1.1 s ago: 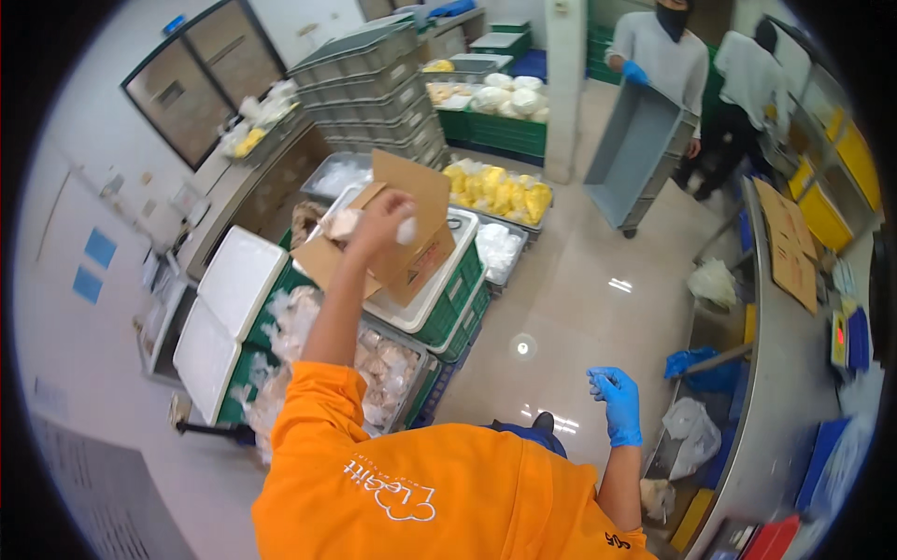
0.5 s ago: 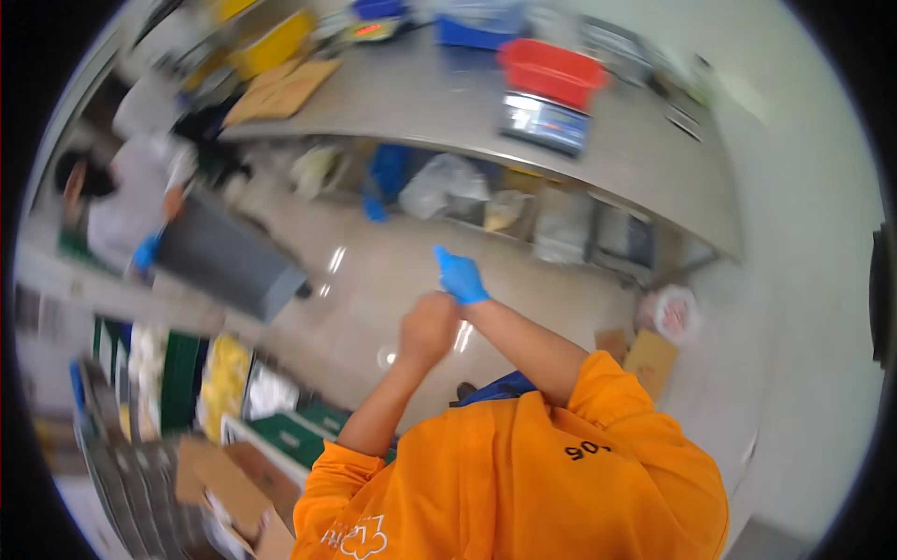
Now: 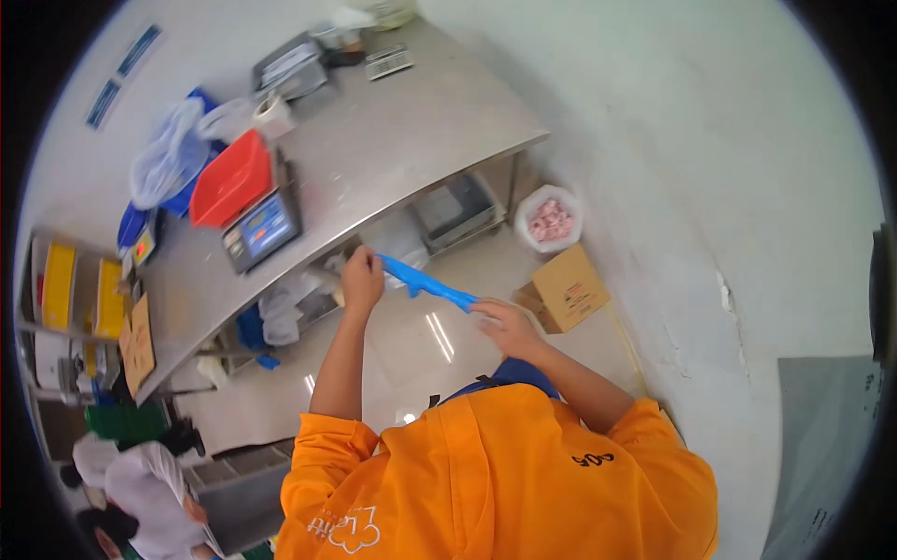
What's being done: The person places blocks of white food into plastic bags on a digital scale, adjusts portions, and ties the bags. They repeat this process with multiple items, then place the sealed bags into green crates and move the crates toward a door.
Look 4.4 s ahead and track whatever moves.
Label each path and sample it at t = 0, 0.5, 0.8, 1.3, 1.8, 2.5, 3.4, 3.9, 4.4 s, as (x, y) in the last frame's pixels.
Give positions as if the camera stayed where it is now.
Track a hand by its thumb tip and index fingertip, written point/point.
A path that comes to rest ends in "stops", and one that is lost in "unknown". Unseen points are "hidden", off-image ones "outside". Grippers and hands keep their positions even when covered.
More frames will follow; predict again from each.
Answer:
blue disposable glove: (425, 283) (530, 204) (547, 206) (547, 206) hidden hidden hidden hidden hidden
left hand: (378, 258)/(375, 261) (548, 209)/(538, 207) (498, 283)/(493, 288) (382, 340)/(384, 352) (319, 402)/(326, 406) (311, 452)/(315, 453) (236, 507)/(241, 507) (206, 527)/(208, 526) (199, 533)/(202, 533)
right hand: (482, 325)/(476, 310) (639, 320)/(637, 320) (592, 293)/(591, 297) (510, 232)/(515, 233) (294, 333)/(299, 333) (238, 387)/(242, 384) (190, 450)/(191, 447) (173, 478)/(174, 477) (169, 482)/(171, 480)

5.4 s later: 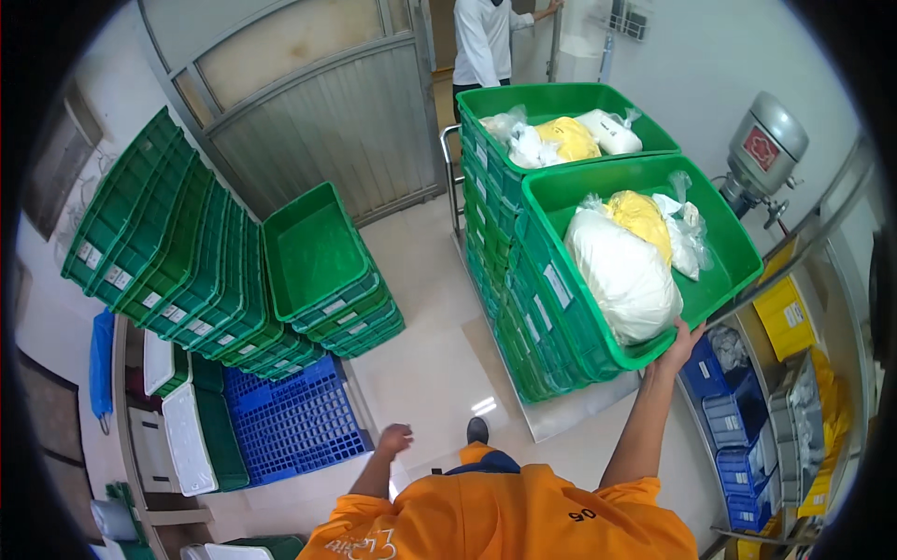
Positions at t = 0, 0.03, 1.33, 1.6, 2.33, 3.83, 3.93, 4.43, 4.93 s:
trolley stacked with green crates of bagged food: (582, 252) (580, 247) (545, 179) (543, 177) (528, 140) (520, 97) (514, 95) stops
left hand: (405, 425)/(405, 424) (416, 428)/(416, 428) (401, 318)/(400, 323) (400, 329)/(403, 330) (430, 255)/(430, 261) (460, 193)/(461, 197) (469, 193)/(469, 197) (482, 162)/(484, 166) (461, 163)/(462, 168)
right hand: (679, 319)/(701, 307) (675, 315)/(698, 303) (549, 153)/(585, 163) (542, 145)/(576, 154) (498, 106)/(529, 109) (521, 77)/(522, 67) (526, 79)/(525, 71) (512, 71)/(511, 67) (506, 77)/(506, 74)

